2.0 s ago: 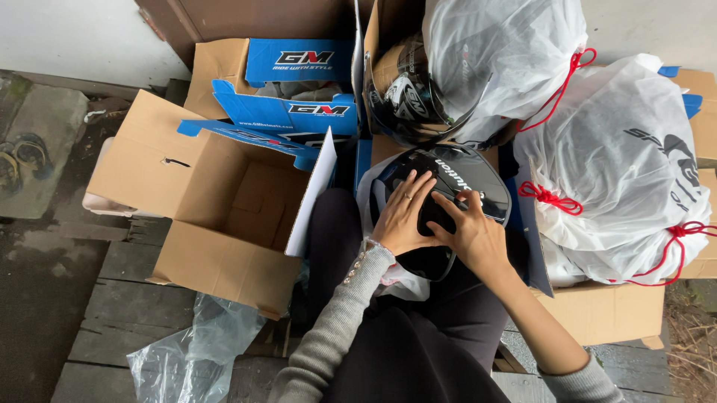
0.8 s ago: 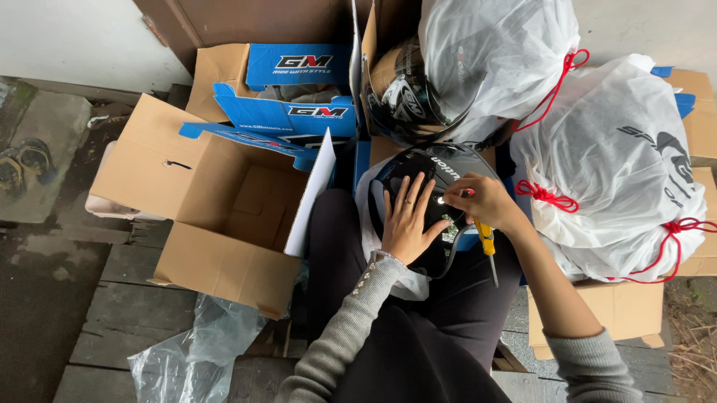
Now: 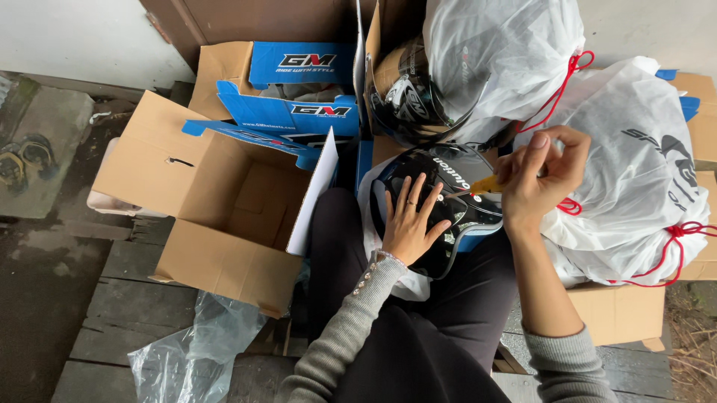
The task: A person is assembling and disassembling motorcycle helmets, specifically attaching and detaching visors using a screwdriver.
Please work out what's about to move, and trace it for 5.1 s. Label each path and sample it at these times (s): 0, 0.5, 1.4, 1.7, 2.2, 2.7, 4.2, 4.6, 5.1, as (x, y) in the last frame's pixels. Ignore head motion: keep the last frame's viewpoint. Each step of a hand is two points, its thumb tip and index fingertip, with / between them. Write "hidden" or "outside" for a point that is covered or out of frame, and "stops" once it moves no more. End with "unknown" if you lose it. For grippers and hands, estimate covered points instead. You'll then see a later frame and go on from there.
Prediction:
yellow-handled screwdriver: (485, 186) (478, 182) (467, 171) (471, 166) (458, 186) (464, 189) (464, 164) (459, 175) (456, 178)
right hand: (545, 138)/(542, 151) (532, 138)/(529, 135) (496, 121)/(492, 124) (515, 97)/(503, 109) (476, 199)/(471, 175) (467, 173)/(500, 180) (461, 170)/(489, 168) (466, 187)/(466, 176) (460, 177)/(469, 168)

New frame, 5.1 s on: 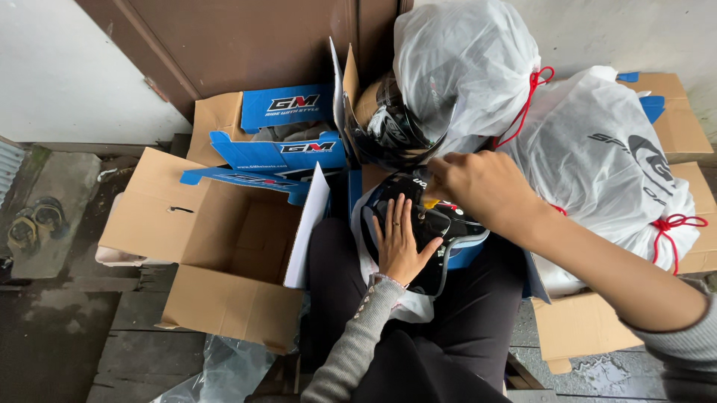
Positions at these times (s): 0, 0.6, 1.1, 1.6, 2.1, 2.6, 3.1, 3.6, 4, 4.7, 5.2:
right hand: (435, 197)/(441, 188) (433, 189)/(459, 188) (438, 187)/(463, 190) (429, 186)/(459, 188) (429, 191)/(456, 188) (436, 185)/(457, 185) (430, 183)/(453, 181) (440, 196)/(450, 185) (439, 196)/(446, 182) (437, 209)/(442, 187) (421, 196)/(434, 180)

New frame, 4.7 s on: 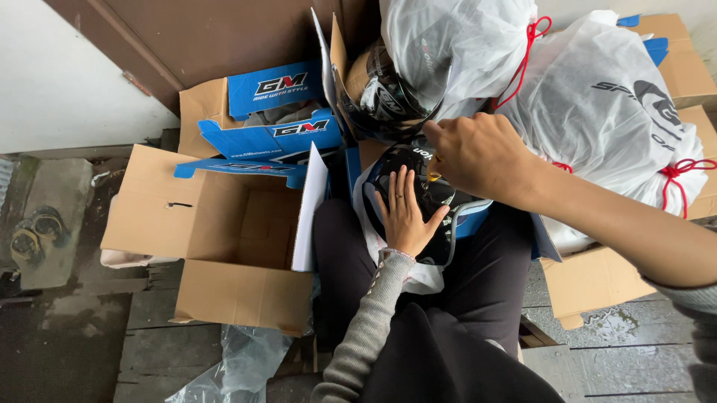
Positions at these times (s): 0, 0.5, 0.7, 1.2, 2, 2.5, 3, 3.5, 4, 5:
black Evolution helmet: (426, 199) (426, 200) (426, 200) (426, 199) (424, 199) (415, 197) (416, 197) (425, 197) (436, 201) (448, 208)
yellow-handled screwdriver: (434, 174) (430, 174) (433, 172) (432, 174) (441, 155) (471, 175) hidden hidden hidden hidden
white cloth helmet bag: (420, 278) (420, 278) (420, 278) (420, 278) (420, 278) (420, 278) (420, 278) (403, 274) (404, 272) (383, 237)
right hand: (441, 175)/(444, 152) (423, 164)/(435, 147) (432, 161)/(438, 155) (445, 167)/(454, 176) (449, 178)/(465, 153) (470, 179)/(487, 182) (464, 185)/(463, 188) (470, 185)/(465, 189) (498, 182)/(480, 194) (481, 194)/(479, 183)

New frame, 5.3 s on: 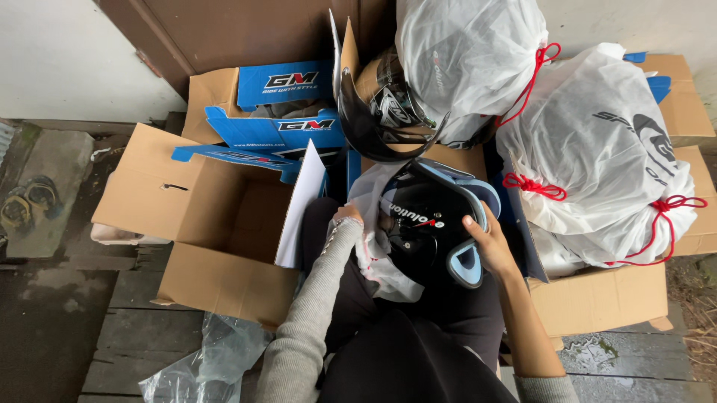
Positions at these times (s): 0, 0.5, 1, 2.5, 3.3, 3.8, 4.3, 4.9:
black Evolution helmet: (439, 222) (446, 235) (444, 238) (441, 264) (423, 232) (427, 227) (427, 238) (427, 241)
white cloth helmet bag: (376, 241) (372, 229) (373, 225) (378, 178) (417, 156) (408, 169) (382, 185) (401, 183)
dark tinted visor: (375, 140) (375, 140) (366, 135) (357, 136) (371, 141) stops
left hand: (363, 219)/(353, 212) (365, 174)/(363, 174) (383, 172)/(382, 154) (413, 164)/(395, 165) (423, 163)/(423, 157) (414, 187)/(413, 179) (396, 213)/(417, 188) (351, 226)/(349, 206)
right hand: (465, 219)/(464, 211) (463, 227)/(464, 219) (453, 221)/(456, 202) (482, 286)/(469, 241) (418, 240)/(416, 212) (421, 218)/(433, 177) (420, 214)/(429, 190) (469, 201)/(478, 193)

